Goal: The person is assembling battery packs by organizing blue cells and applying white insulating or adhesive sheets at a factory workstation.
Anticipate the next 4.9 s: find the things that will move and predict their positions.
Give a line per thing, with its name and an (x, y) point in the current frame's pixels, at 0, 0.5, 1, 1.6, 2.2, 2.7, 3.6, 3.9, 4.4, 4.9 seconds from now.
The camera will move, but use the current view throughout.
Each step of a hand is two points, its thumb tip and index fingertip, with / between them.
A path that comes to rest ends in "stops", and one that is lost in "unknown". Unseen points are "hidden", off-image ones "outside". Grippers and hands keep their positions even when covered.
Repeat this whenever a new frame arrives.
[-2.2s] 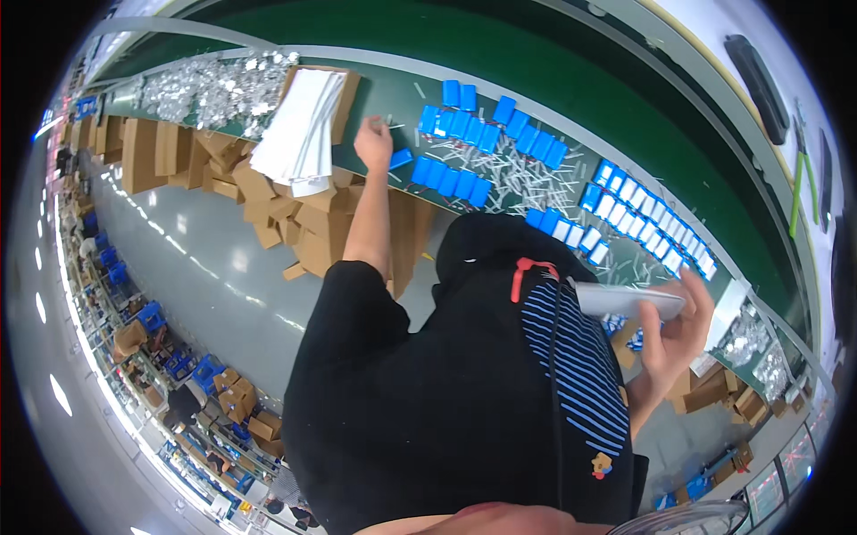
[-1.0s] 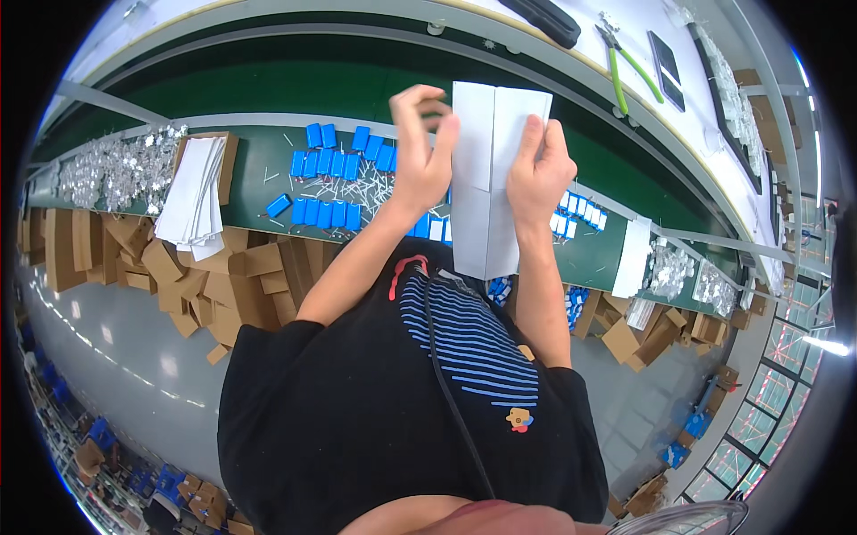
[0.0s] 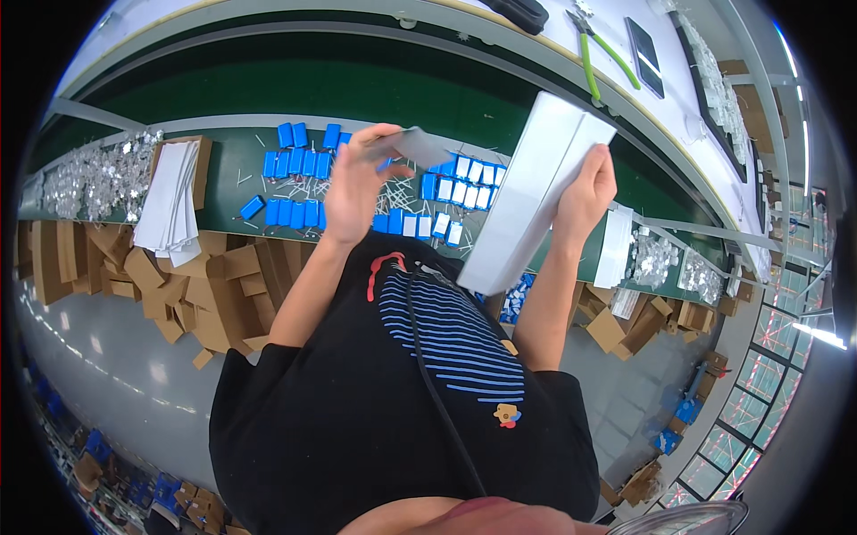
large white label backing sheet: (536, 190) (519, 230) (536, 257) stops
small white label: (431, 151) (402, 187) (414, 194) (433, 195) (408, 228) (398, 227) (396, 224) hidden hidden hidden
small white label: hidden (380, 168) (401, 176) (415, 180) (342, 198) (314, 220) (332, 216) (346, 219) (384, 231) (385, 229)
small white label: hidden hidden hidden hidden (328, 199) (301, 223) (316, 215) (322, 212) (302, 224) (305, 230)
small white label: hidden (358, 169) (380, 172) (397, 179) (318, 204) (292, 228) (309, 221) (317, 222) (297, 235) (300, 241)
left hand: (380, 158)/(399, 128) (355, 177)/(379, 172) (372, 181)/(392, 182) (389, 183)/(410, 182) (316, 212)/(330, 205) (293, 238)/(304, 230) (303, 230)/(320, 223) (312, 226)/(330, 218) (291, 240)/(308, 230) (293, 247)/(308, 236)
right hand: (596, 149)/(572, 158) (547, 219)/(539, 220) (543, 257)/(539, 256) (467, 201)/(467, 195) (417, 217)/(418, 214) (404, 218)/(406, 217) (391, 208)/(390, 204) (361, 213)/(360, 210) (391, 222)/(392, 220) (391, 221)/(392, 220)

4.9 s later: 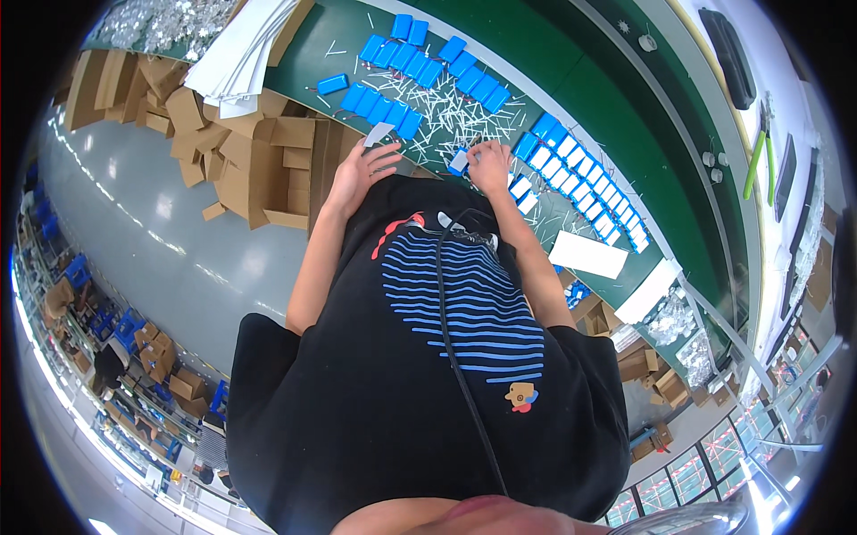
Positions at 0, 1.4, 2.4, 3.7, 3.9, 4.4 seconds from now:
small white label: (383, 130) (429, 137) (520, 148) (526, 144) stops
small white label: (372, 138) (410, 135) (401, 137) (423, 138) (446, 140) (560, 140)
left hand: (363, 141)/(383, 136) (396, 138)/(425, 140) (388, 145)/(409, 139) (409, 139)/(424, 136) (435, 141)/(445, 140) (432, 137)/(447, 146)
right hand: (470, 156)/(471, 156) (442, 140)/(442, 130) (525, 143)/(525, 140) (538, 138)/(543, 131) (490, 143)/(493, 132) (564, 148)/(565, 139)

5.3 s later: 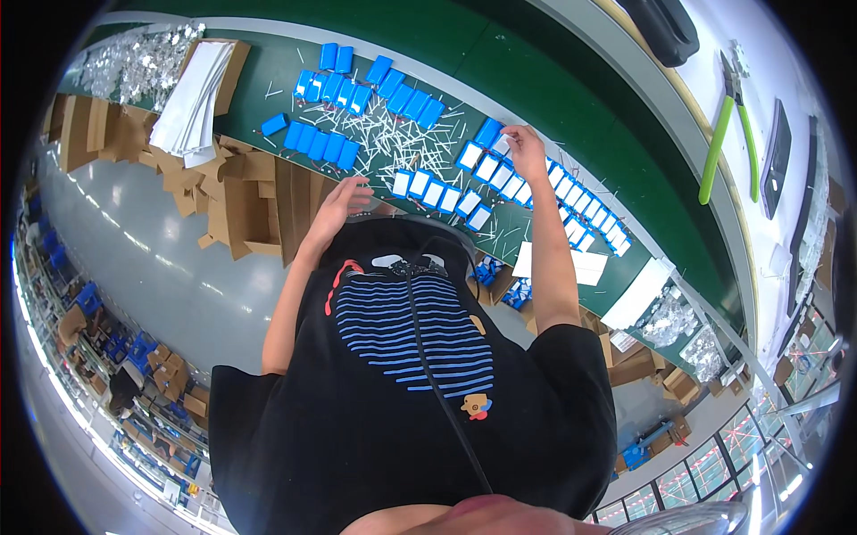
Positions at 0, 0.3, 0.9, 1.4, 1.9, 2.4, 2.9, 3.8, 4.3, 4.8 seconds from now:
large white label backing sheet: (573, 265) (573, 265) (573, 265) (549, 274) (557, 226) (503, 163) (566, 199) (553, 252) (542, 245) (537, 250)
small white label: hidden hidden hidden hidden hidden hidden hidden (448, 162) (453, 167) (439, 179)
small white label: hidden hidden hidden hidden hidden hidden hidden (432, 146) (435, 152) (427, 165)
small white label: hidden hidden hidden hidden hidden hidden hidden (352, 116) (359, 121) (369, 138)
left hand: (353, 183)/(369, 181) (357, 184)/(372, 182) (376, 182)/(388, 178) (441, 184)/(450, 184) (513, 215)/(516, 206) (466, 148)/(485, 166) (483, 256)/(528, 223) (361, 135)/(387, 158) (367, 135)/(391, 154) (369, 150)/(386, 169)
right hand: (512, 141)/(506, 131) (508, 139)/(506, 129) (549, 179)/(564, 176) (525, 278)/(525, 275) (549, 255)/(547, 237) (520, 169)/(506, 168) (574, 205)/(569, 197) (561, 256)/(556, 255) (530, 260)/(530, 267) (460, 180)/(460, 169)

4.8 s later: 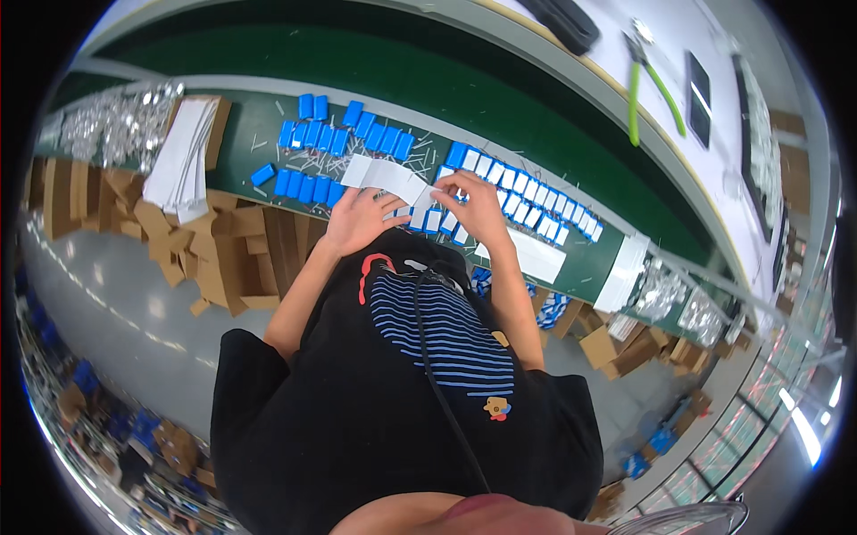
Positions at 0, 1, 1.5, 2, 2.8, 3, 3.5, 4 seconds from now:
small white label: (423, 195) (459, 156) (458, 159) (459, 155) stops
small white label: (410, 187) (342, 197) (342, 196) (368, 184) (341, 169) (343, 189) (346, 196) (346, 197)
small white label: (395, 179) (325, 197) (325, 196) (350, 179) (264, 151) (246, 149) (246, 166) (255, 169)
small white label: (380, 174) (311, 200) (312, 197) (337, 179) (254, 153) (235, 150) (237, 167) (246, 169)
small white label: (356, 171) (291, 208) (291, 205) (319, 178) (240, 156) (221, 152) (224, 168) (234, 169)
left hand: (357, 183)/(375, 196) (300, 217)/(322, 212) (301, 215)/(319, 216) (319, 195)/(340, 193) (247, 163)/(267, 146) (229, 162)/(251, 150) (230, 178)/(249, 170) (237, 178)/(258, 169)
right hand: (440, 195)/(438, 186) (469, 151)/(466, 149) (466, 153)/(465, 151) (468, 150)/(468, 142) (354, 170)/(355, 167) (349, 182)/(349, 179) (350, 191)/(351, 189) (351, 191)/(357, 184)

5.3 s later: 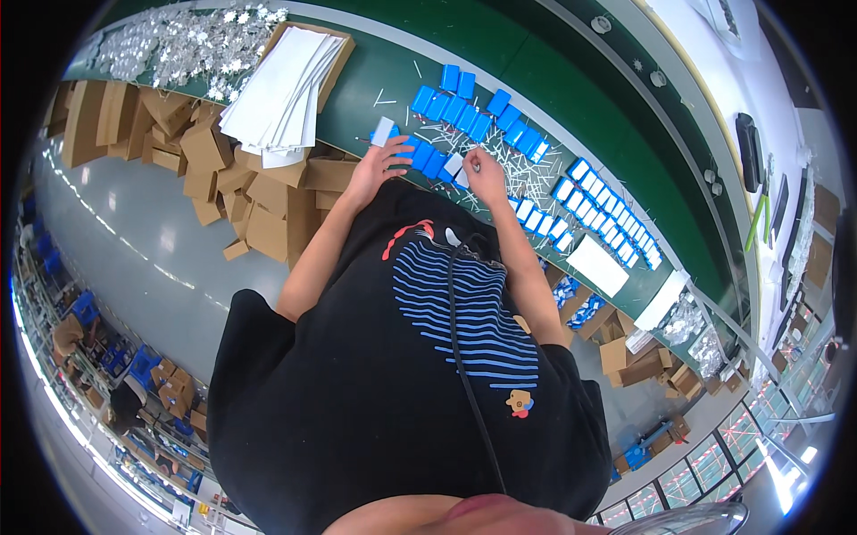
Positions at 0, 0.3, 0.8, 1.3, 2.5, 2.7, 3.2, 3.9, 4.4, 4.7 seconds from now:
small white label: (382, 132) (400, 148) (421, 152) (425, 154) (442, 164) (439, 158) (431, 165) (406, 151) stops
small white label: hidden hidden hidden hidden hidden hidden (442, 161) (438, 146) (436, 136) (434, 130)
left hand: (384, 143)/(406, 138) (392, 155)/(410, 157) (414, 161)/(424, 170) (426, 162)/(430, 168) (441, 174)/(438, 164) (442, 173)/(439, 161) (426, 165)/(434, 173) (377, 167)/(384, 158) (388, 179)/(401, 161) (388, 177)/(404, 153)
right hand: (467, 164)/(467, 163) (449, 164)/(450, 162) (445, 164)/(450, 162) (455, 156)/(462, 144) (461, 165)/(463, 150) (470, 161)/(471, 145) (439, 172)/(440, 161) (417, 153)/(421, 148) (415, 153)/(421, 146) (436, 135)/(444, 129)

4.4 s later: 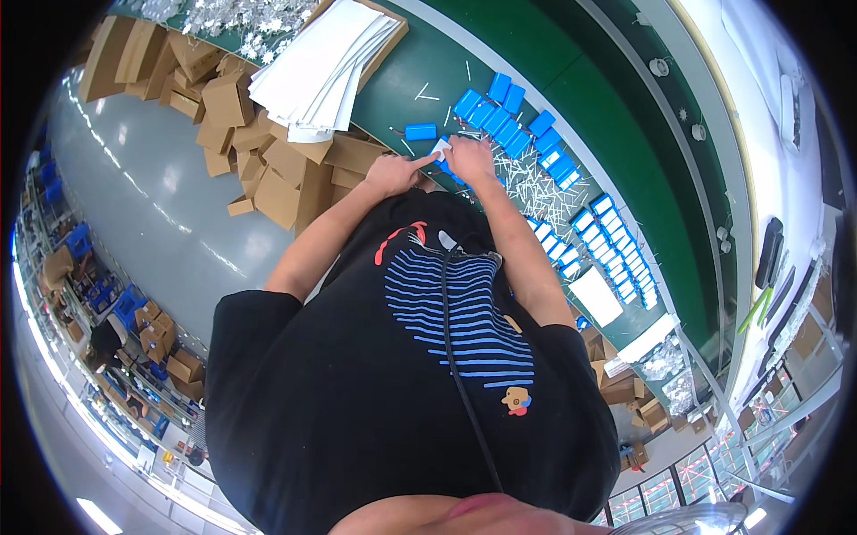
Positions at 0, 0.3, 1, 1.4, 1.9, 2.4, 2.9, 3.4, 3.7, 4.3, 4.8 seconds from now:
large white label backing sheet: (596, 297) (596, 297) (596, 297) (596, 297) (596, 297) (596, 297) (596, 321) (588, 235) (595, 237) (631, 195) (641, 206)
small white label: (474, 144) (474, 138) (457, 162) stops
left hand: (414, 173)/(430, 157) (414, 171)/(436, 150) (422, 170)/(446, 153) (428, 170)/(450, 160) (440, 173)/(459, 163) (443, 163)/(464, 151) (456, 163)/(474, 152) (585, 209)/(589, 189) (562, 217)/(560, 184) (561, 229)/(585, 176) (581, 225)/(612, 190)
right hand: (446, 152)/(454, 146) (473, 141)/(482, 137) (461, 163)/(456, 154) (460, 159)/(454, 145) (523, 156)/(527, 154) (571, 290)/(556, 291) (575, 308)/(572, 304) (561, 296)/(574, 281) (587, 293)/(600, 259) (578, 223)/(576, 200) (593, 218)/(594, 199)

